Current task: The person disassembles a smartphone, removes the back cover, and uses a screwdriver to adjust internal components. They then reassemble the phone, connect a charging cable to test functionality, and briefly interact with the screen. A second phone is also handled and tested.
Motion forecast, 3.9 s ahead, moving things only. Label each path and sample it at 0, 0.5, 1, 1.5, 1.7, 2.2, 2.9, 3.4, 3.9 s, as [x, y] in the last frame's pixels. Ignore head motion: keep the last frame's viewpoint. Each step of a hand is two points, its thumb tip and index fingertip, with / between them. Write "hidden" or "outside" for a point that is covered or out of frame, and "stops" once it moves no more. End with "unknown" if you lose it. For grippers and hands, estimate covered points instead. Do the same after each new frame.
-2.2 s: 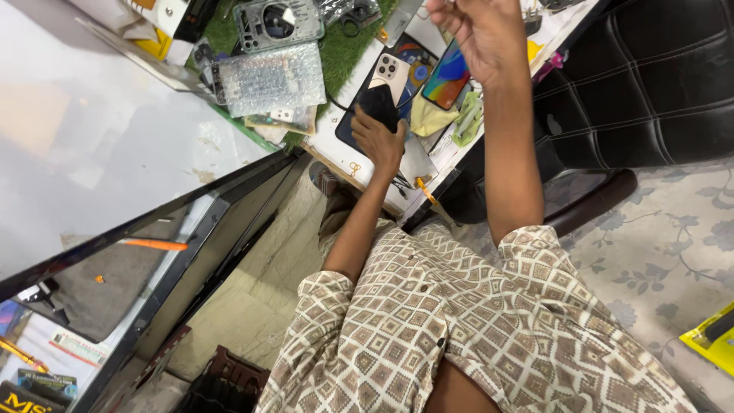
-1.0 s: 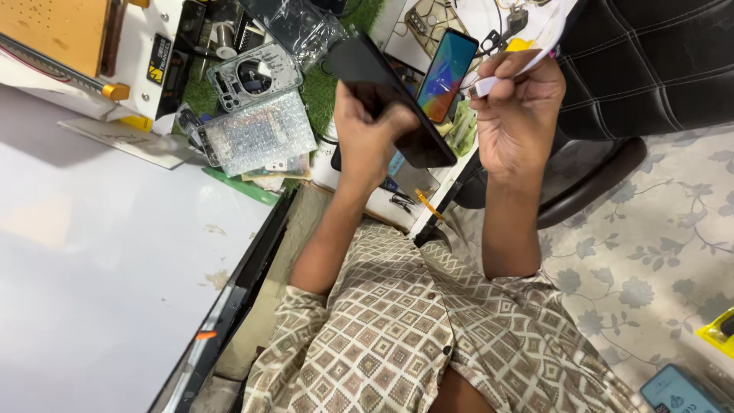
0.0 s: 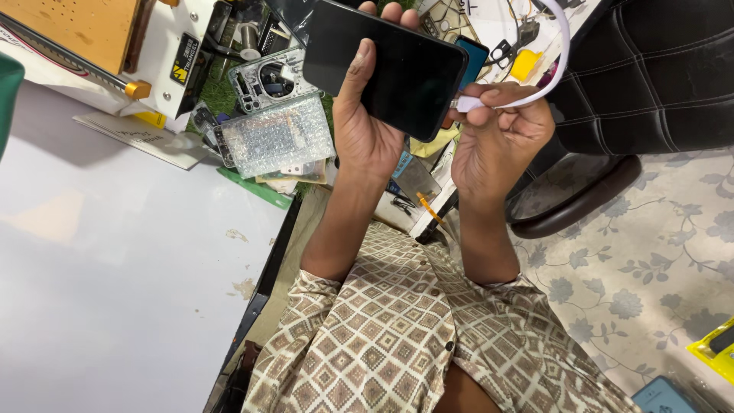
black smartphone: [384, 69] [367, 81] [357, 84] [351, 85] [360, 83] [361, 90] [393, 97] [371, 88] [358, 88]
white charging cable: [557, 73] [542, 73] [527, 74] [512, 71] [519, 70] [555, 84] [547, 105] [554, 93] [547, 88]
left hand: [361, 51]/[370, 15] [355, 68]/[343, 33] [350, 71]/[335, 38] [346, 72]/[327, 36] [347, 68]/[336, 33] [342, 65]/[355, 34] [369, 72]/[400, 44] [342, 69]/[362, 35] [335, 78]/[332, 42]
right hand: [479, 109]/[491, 97] [470, 103]/[489, 91] [455, 97]/[473, 88] [445, 95]/[465, 84] [455, 96]/[474, 83] [486, 122]/[499, 105] [469, 146]/[480, 129] [471, 127]/[490, 113] [467, 122]/[486, 107]

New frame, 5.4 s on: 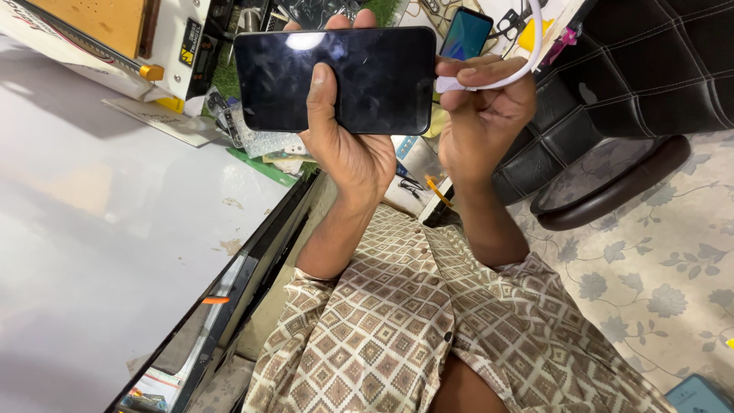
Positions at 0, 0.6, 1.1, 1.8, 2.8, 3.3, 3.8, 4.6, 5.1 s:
black smartphone: [335, 80] [329, 58] [368, 48] [397, 39] [403, 45] [437, 78] [469, 126] [453, 118] [394, 104]
white charging cable: [532, 60] [490, 20] hidden hidden hidden hidden hidden hidden [453, 43]
left hand: [317, 74]/[303, 32] [320, 55]/[296, 13] [342, 69]/[343, 8] [387, 70]/[381, 42] [392, 70]/[388, 46] [417, 128]/[392, 71] [443, 178]/[424, 133] [445, 208]/[394, 140] [363, 150]/[336, 120]
right hand: [444, 91]/[472, 77] [457, 68]/[485, 23] [385, 103]/outside [422, 48]/[403, 2] [425, 55]/[407, 6] [468, 124]/[544, 16] [524, 88]/[453, 87] [516, 92]/[442, 79] [484, 53]/[452, 46]

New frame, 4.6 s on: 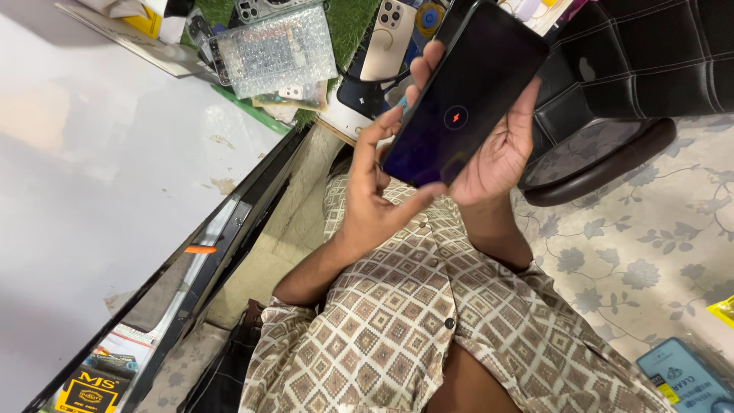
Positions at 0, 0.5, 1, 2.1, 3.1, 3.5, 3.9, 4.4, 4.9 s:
black smartphone: [466, 96] [401, 73] [377, 80] [419, 111] [460, 59] [448, 72] stops
white charging cable: hidden [475, 12] [500, 1] [538, 20] hidden hidden hidden hidden hidden
left hand: [443, 193]/[399, 112] [362, 120]/[335, 82] [364, 143]/[280, 73] [418, 178]/[353, 117] [439, 160]/[381, 104] [433, 148]/[389, 96] [428, 144]/[395, 94] [429, 145]/[394, 93] [425, 146]/[389, 92]
right hand: [535, 76]/[460, 51] [507, 28]/[473, 16] [480, 17]/[471, 10] [520, 62]/[495, 42] [502, 51]/[448, 26] [495, 60]/[439, 43] [499, 59]/[436, 53] [501, 58]/[440, 47] [497, 60]/[432, 46]

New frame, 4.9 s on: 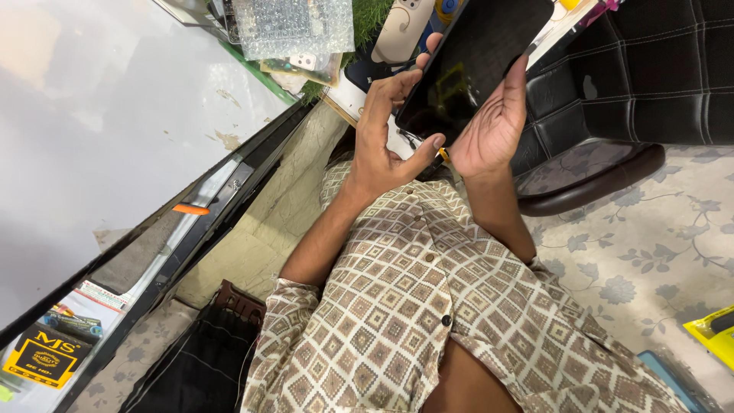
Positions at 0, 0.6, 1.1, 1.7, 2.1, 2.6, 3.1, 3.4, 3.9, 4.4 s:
black smartphone: [477, 64] [497, 51] [489, 41] [416, 21] outside outside outside stops
left hand: [441, 136]/[414, 74] [441, 136]/[405, 68] [422, 138]/[397, 91] [388, 51]/[388, 39] outside outside outside outside [340, 10]/outside [375, 74]/[362, 44]
right hand: [528, 60]/[465, 35] [548, 48]/[490, 17] [539, 23]/outside [485, 31]/[454, 8] [463, 61]/[432, 49] [468, 60]/[438, 48] [471, 62]/[440, 51] [480, 64]/[450, 55] [489, 71]/[462, 61] [441, 106]/[448, 90]

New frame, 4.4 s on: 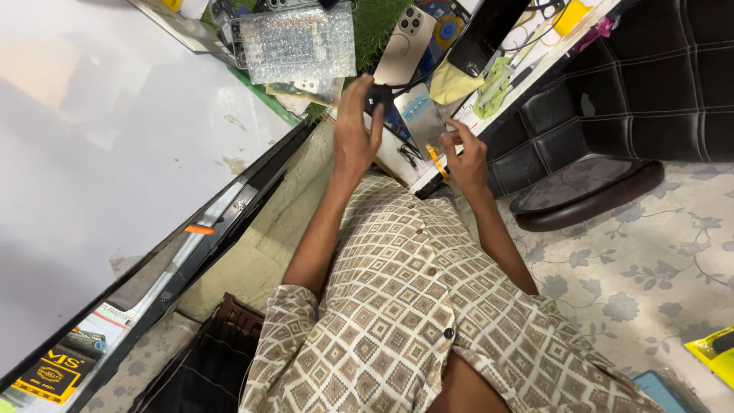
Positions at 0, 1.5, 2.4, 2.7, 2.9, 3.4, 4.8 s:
blue smartphone: [486, 33] [486, 33] [486, 33] [486, 33] [486, 33] [486, 33] outside
left hand: [379, 104]/[367, 76] [420, 187]/[413, 166] [419, 190]/[416, 176] [417, 180]/[409, 171] [416, 174]/[409, 167] [418, 167]/[410, 160] [432, 134]/[405, 122]
right hand: [442, 134]/[449, 118] [428, 133]/[433, 140] [420, 137]/[424, 128] [426, 134]/[425, 119] [426, 129]/[425, 118] [448, 117]/[444, 104] outside

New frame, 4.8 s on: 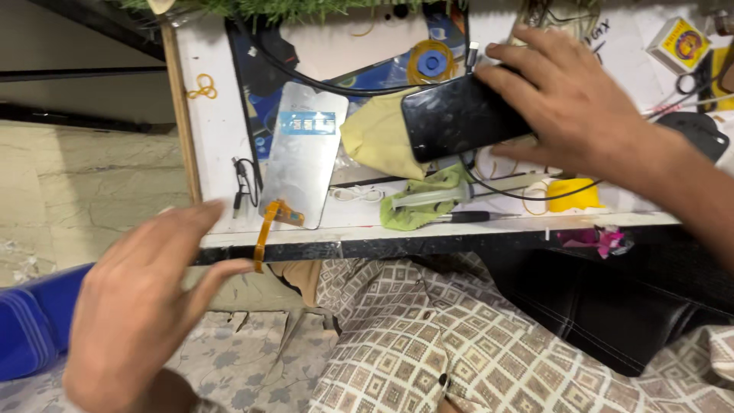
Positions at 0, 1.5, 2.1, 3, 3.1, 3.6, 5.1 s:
blue smartphone: [476, 112] [420, 102] [449, 126] [452, 128] [452, 129] [458, 136] [437, 160]
left hand: [247, 265]/[215, 210] [391, 145]/[406, 108] [394, 136]/[394, 111] [409, 141]/[406, 106] [411, 148]/[409, 111] [412, 152]/[422, 131] [401, 191]/[422, 174]
right hand: [496, 155]/[488, 74] [447, 212]/[431, 145] [498, 149]/[512, 129] [495, 152]/[507, 131] [491, 149]/[503, 129] [494, 154]/[509, 128] [473, 190]/[483, 165]

